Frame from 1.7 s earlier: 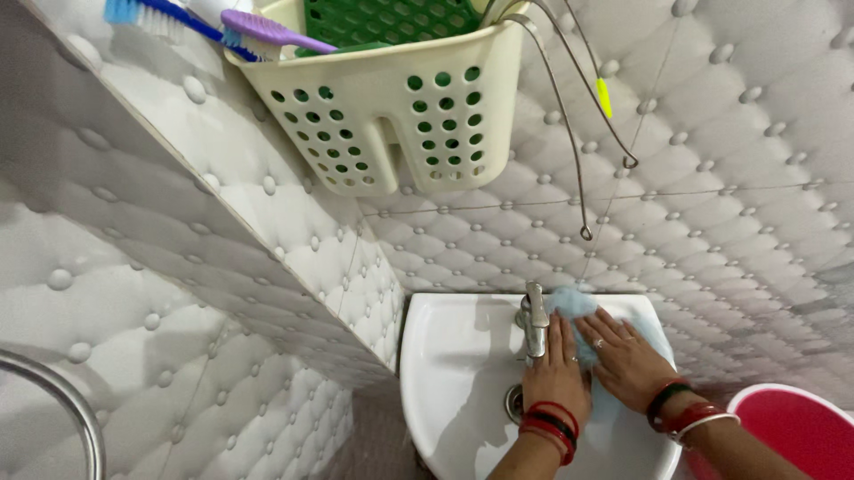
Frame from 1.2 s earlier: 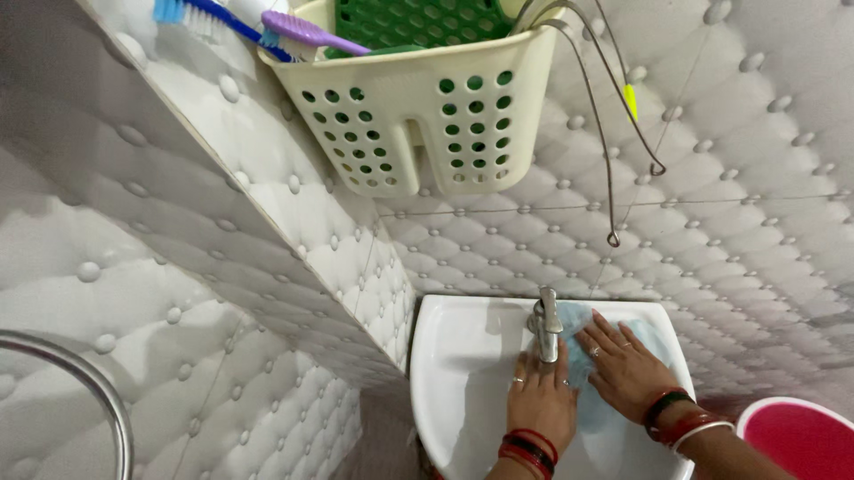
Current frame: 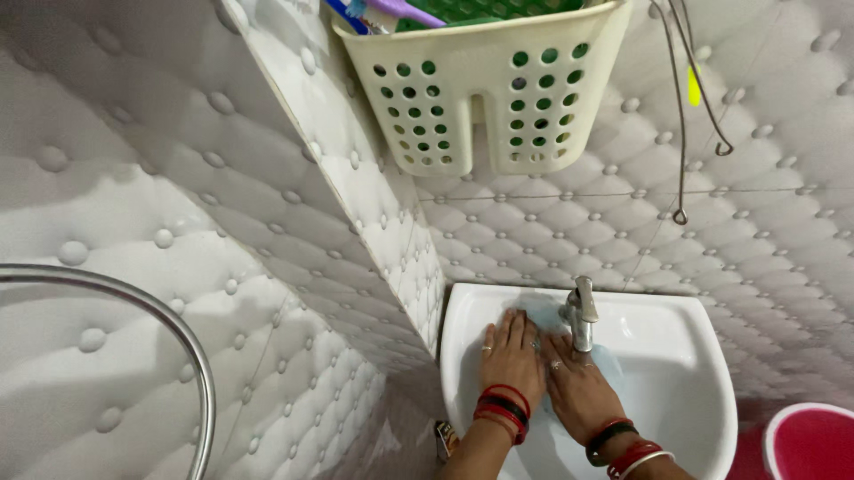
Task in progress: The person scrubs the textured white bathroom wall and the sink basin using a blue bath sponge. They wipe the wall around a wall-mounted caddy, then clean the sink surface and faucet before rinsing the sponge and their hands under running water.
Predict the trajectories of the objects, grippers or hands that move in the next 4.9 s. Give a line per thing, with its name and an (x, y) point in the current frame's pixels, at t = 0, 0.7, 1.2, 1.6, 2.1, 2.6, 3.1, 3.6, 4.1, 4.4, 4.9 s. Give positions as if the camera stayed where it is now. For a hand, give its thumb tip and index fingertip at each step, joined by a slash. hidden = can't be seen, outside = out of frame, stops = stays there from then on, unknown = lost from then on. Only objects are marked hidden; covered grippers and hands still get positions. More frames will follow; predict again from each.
blue mesh bath sponge: (560, 353) (507, 331) (502, 326) (577, 379) (612, 354) (606, 367) (636, 352) (657, 365) (623, 358) stops
left hand: (539, 354)/(529, 319) (507, 330)/(489, 298) (506, 331)/(486, 297) (556, 362)/(547, 319) (569, 366)/(557, 297) (573, 371)/(560, 296) (574, 374)/(568, 301) stops
right hand: (552, 376)/(546, 339) (522, 351)/(525, 315) (518, 347)/(518, 312) (583, 375)/(572, 336) (616, 329)/(621, 310) (605, 329)/(593, 306) (625, 349)/(640, 310) (661, 372)/(695, 328) (630, 363)/(637, 339) (630, 362)/(636, 344) (632, 364)/(638, 319)

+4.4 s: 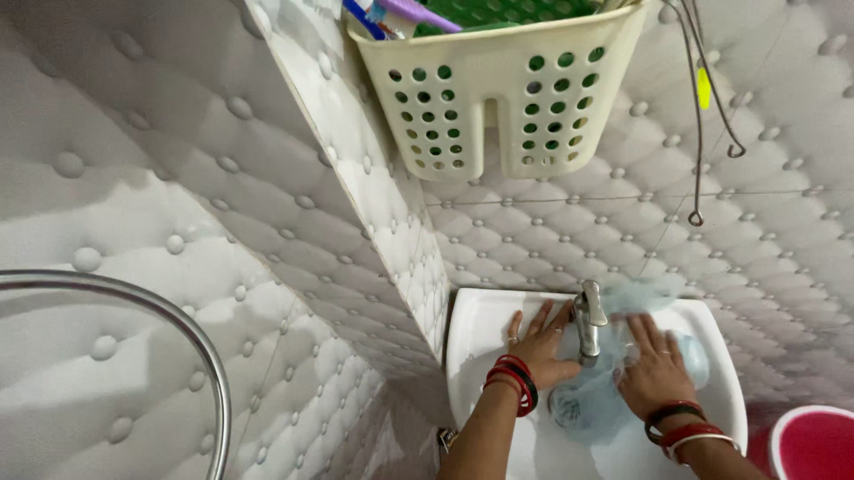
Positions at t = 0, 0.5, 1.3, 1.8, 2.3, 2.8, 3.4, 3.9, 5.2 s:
blue mesh bath sponge: (619, 367) (624, 370) (610, 435) (626, 427) stops
left hand: (573, 377)/(568, 306) (574, 377)/(569, 307) (570, 371)/(565, 306) (608, 329)/(581, 291) (578, 306)/(572, 300) (536, 359)/(570, 353) (537, 358)/(571, 352) (556, 336)/(572, 332) (535, 351)/(574, 338)
right hand: (630, 367)/(635, 350) (632, 370)/(637, 325) (623, 450)/(616, 438) (609, 361)/(622, 377) (600, 368)/(589, 372) (606, 371)/(595, 364) (608, 369)/(595, 363) (678, 224)/(632, 217) (610, 354)/(598, 352)

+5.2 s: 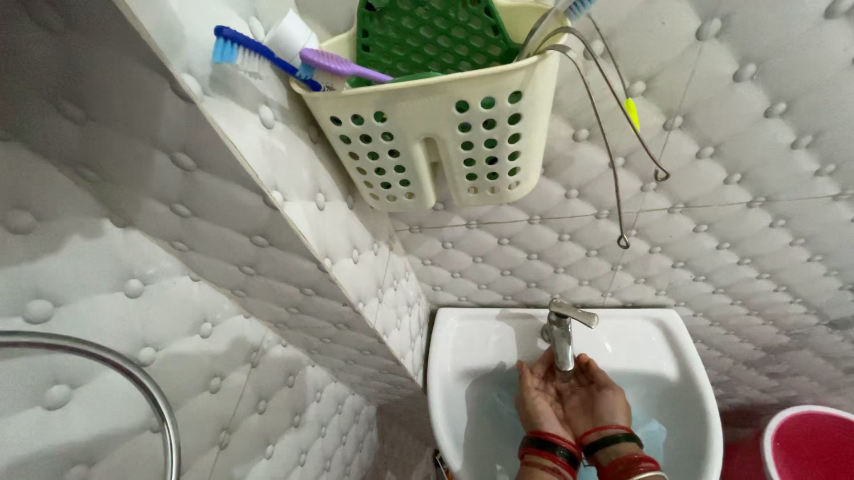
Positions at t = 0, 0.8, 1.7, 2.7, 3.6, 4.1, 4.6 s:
left hand: (515, 363)/(553, 348) (501, 386)/(532, 390) (507, 269)/(523, 267) (516, 367)/(551, 360) (498, 379)/(534, 375) (422, 312)/(443, 289) (469, 307)/(485, 307)
right hand: (590, 362)/(579, 360) (576, 386)/(566, 391) (559, 243)/(531, 254) (585, 380)/(569, 370) (570, 381)/(554, 373) (481, 282)/(463, 284) (485, 296)/(475, 301)

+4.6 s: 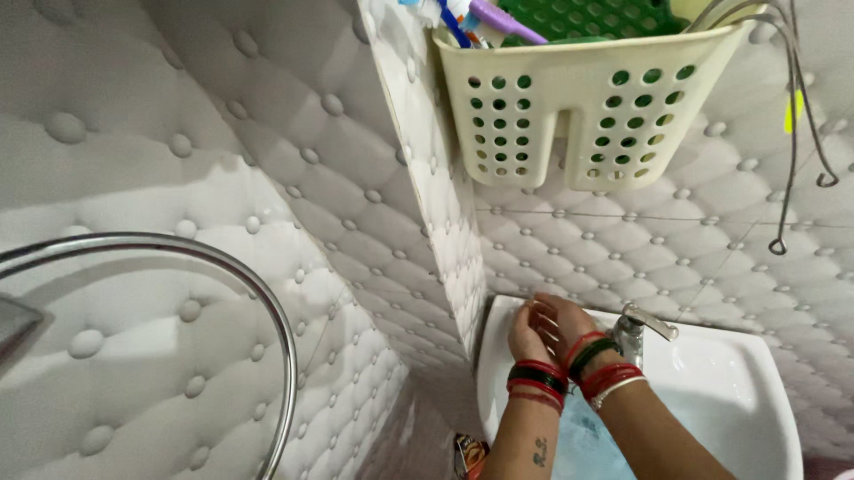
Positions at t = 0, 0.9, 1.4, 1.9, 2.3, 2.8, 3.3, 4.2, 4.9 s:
left hand: (524, 298)/(541, 301) (554, 364)/(595, 365) (550, 362)/(592, 370) (513, 348)/(549, 349) (441, 248)/(460, 207) (497, 328)/(512, 316) (572, 367)/(597, 364) (561, 378)/(602, 383) (681, 240)/(701, 239)
right hand: (545, 290)/(532, 293) (631, 388)/(612, 371) (635, 392)/(613, 374) (599, 363)/(588, 361) (494, 213)/(453, 201) (512, 325)/(494, 325) (636, 390)/(616, 376) (638, 392)/(620, 380) (774, 243)/(743, 230)

